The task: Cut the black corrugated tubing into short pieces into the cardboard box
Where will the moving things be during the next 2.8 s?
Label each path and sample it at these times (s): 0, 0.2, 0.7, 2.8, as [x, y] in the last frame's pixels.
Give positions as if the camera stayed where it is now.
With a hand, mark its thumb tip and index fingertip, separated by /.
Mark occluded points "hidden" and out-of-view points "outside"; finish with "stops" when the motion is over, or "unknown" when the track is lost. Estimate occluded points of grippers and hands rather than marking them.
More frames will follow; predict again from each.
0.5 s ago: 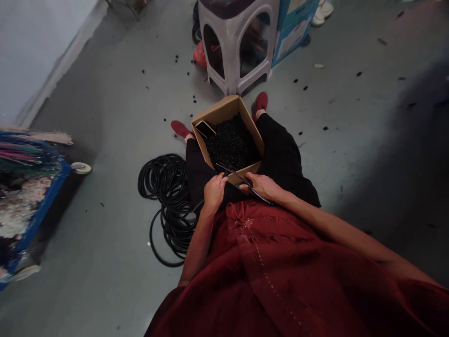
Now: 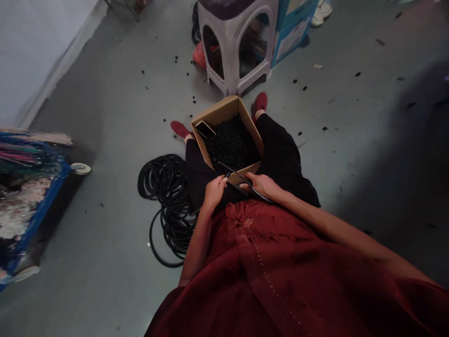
large black scissors: [245, 181] [245, 177] [253, 165] [239, 153]
black corrugated tubing: [223, 179] [223, 180] [240, 184] [171, 203]
left hand: [226, 179]/[229, 181] [229, 182]/[229, 177] [244, 188]/[244, 180] [107, 234]/[105, 227]
right hand: [241, 185]/[245, 182] [242, 182]/[245, 180] [245, 176]/[247, 169] [227, 166]/[231, 157]

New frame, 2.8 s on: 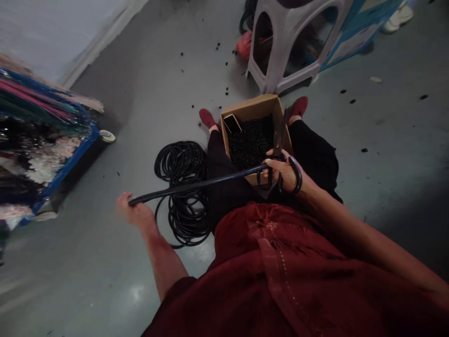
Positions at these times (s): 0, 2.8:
large black scissors: [281, 152] [220, 157]
black corrugated tubing: [196, 185] [164, 180]
left hand: [131, 199]/[130, 192] [150, 173]/[148, 168]
right hand: [264, 162]/[268, 154] [211, 170]/[214, 159]

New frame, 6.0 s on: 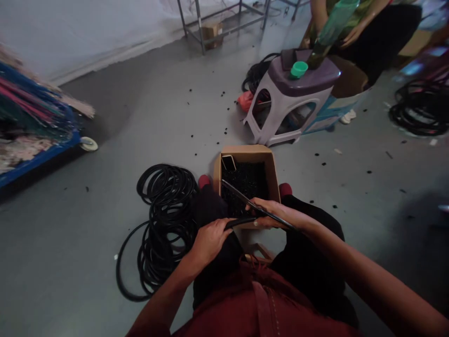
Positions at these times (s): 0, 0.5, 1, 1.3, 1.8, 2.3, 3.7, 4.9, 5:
large black scissors: [254, 205] [264, 185] [263, 183] [275, 167] [279, 155] [275, 155] [271, 164] stops
black corrugated tubing: [235, 223] [222, 211] [241, 198] [246, 179] [264, 164] [264, 165] [257, 151] [259, 154] [259, 154]
left hand: [229, 230]/[232, 222] [187, 233]/[190, 233] [227, 213]/[224, 202] [231, 184]/[232, 181] [262, 166]/[262, 167] [264, 168]/[266, 167] [258, 151]/[258, 147] [262, 155]/[262, 153] [262, 155]/[262, 153]
right hand: [257, 223]/[249, 212] [266, 200]/[257, 192] [264, 196]/[257, 189] [271, 178]/[266, 171] [273, 162]/[272, 157] [269, 163]/[268, 160] [265, 168]/[267, 166] [267, 166]/[267, 167] [268, 166]/[267, 167]

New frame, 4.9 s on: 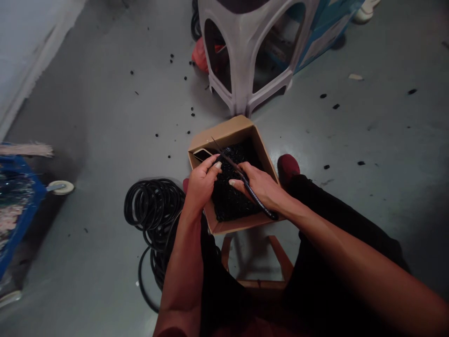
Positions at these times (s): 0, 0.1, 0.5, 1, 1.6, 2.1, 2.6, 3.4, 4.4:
large black scissors: [242, 176] [242, 176] [242, 176] [243, 176] [244, 178] [245, 179] [247, 177] [262, 150] [241, 172]
black corrugated tubing: [215, 162] [216, 162] [216, 162] [217, 161] [217, 165] [217, 166] [217, 168] [239, 171] [213, 150]
left hand: [218, 164]/[220, 155] [218, 164]/[220, 155] [217, 160]/[225, 167] [218, 165]/[221, 170] [222, 167]/[224, 161] [220, 166]/[223, 162] [222, 170]/[222, 163] [236, 177]/[237, 174] [208, 159]/[208, 153]
right hand: [232, 182]/[236, 176] [233, 181]/[236, 177] [235, 181]/[238, 178] [235, 184]/[238, 178] [231, 184]/[234, 178] [234, 182]/[239, 182] [236, 179]/[241, 181] [248, 165]/[252, 155] [230, 184]/[233, 176]

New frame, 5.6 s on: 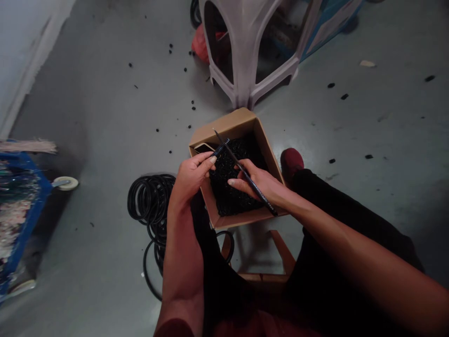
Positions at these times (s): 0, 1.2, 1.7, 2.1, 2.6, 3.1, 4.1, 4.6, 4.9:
black corrugated tubing: [218, 150] [215, 155] [214, 160] [213, 161] [205, 144] [212, 147] [214, 151] [215, 154] [217, 154]
left hand: [216, 157]/[219, 154] [212, 159]/[216, 162] [211, 163]/[214, 169] [208, 164]/[212, 171] [205, 154]/[205, 146] [211, 155]/[210, 149] [215, 158]/[216, 152] [217, 159]/[220, 154] [219, 157]/[221, 155]
right hand: [229, 182]/[234, 170] [233, 177]/[240, 179] [236, 181]/[240, 181] [236, 181]/[242, 181] [231, 174]/[234, 170] stops

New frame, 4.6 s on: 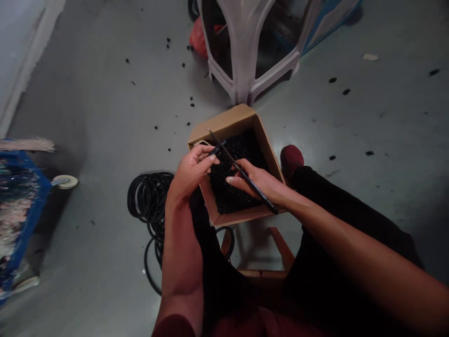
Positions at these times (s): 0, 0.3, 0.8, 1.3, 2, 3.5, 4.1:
large black scissors: [239, 169] [240, 169] [241, 170] [241, 171] [242, 171] [245, 176] [253, 151]
black corrugated tubing: [214, 151] [216, 151] [214, 154] [214, 155] [213, 156] [216, 157] [222, 156]
left hand: [215, 156]/[218, 151] [218, 154]/[220, 152] [214, 151]/[220, 154] [216, 155]/[219, 165] [216, 159]/[219, 159] [214, 158]/[215, 172] [225, 165]/[221, 151]
right hand: [228, 180]/[231, 172] [228, 180]/[233, 169] [233, 175]/[236, 172] [235, 176]/[238, 173] [233, 177]/[240, 174] [237, 180]/[243, 181] [238, 162]/[244, 156]

